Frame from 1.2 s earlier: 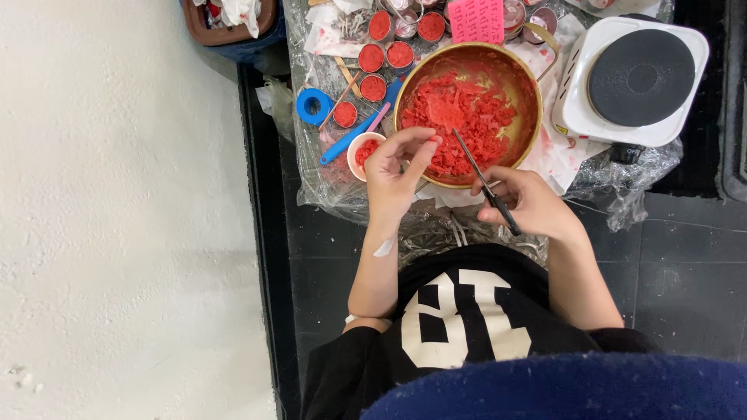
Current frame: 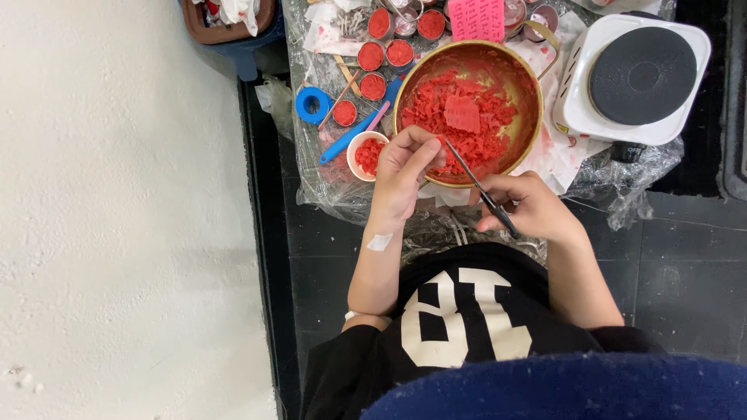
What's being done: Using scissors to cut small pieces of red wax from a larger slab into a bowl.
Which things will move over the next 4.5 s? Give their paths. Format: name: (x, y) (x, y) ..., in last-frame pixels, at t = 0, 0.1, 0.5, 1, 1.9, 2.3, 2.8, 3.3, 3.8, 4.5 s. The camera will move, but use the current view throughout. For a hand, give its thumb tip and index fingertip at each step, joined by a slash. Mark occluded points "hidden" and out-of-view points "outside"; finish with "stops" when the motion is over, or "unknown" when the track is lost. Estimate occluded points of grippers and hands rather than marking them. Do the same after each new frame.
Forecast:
small red wax piece: (440, 139) (440, 139) (444, 146) (426, 134) (436, 147) (436, 146) (435, 146) (440, 154) (444, 154) (433, 146)
left hand: (433, 145)/(435, 145) (433, 145)/(433, 145) (438, 153)/(439, 150) (423, 141)/(422, 127) (434, 154)/(432, 140) (436, 152)/(432, 140) (432, 154)/(430, 142) (439, 160)/(434, 150) (441, 161)/(438, 151) (434, 153)/(437, 145)
right hand: (476, 230)/(473, 201) (478, 232)/(474, 205) (494, 235)/(478, 214) (488, 225)/(482, 200) (488, 237)/(478, 210) (485, 237)/(479, 208) (486, 237)/(477, 207) (488, 238)/(477, 212) (488, 240)/(476, 214) (488, 228)/(480, 203)

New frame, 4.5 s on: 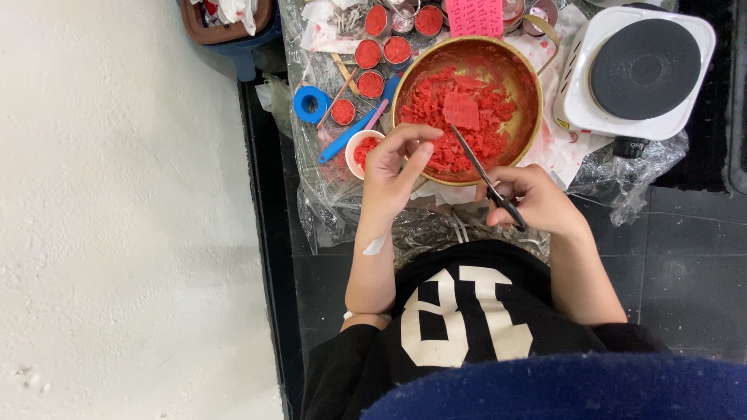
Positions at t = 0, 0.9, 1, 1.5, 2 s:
black-handled scissors: (488, 184) (485, 202) (487, 204) (493, 206) (495, 206)
small red wax piece: (432, 141) (437, 153) (435, 157) (434, 165) (436, 165)
left hand: (432, 149)/(435, 140) (432, 157)/(443, 144) (430, 161)/(440, 150) (426, 168)/(439, 156) (427, 168)/(439, 157)
right hand: (488, 224)/(481, 198) (496, 243)/(483, 221) (498, 245)/(485, 224) (503, 246)/(493, 221) (504, 247)/(494, 221)

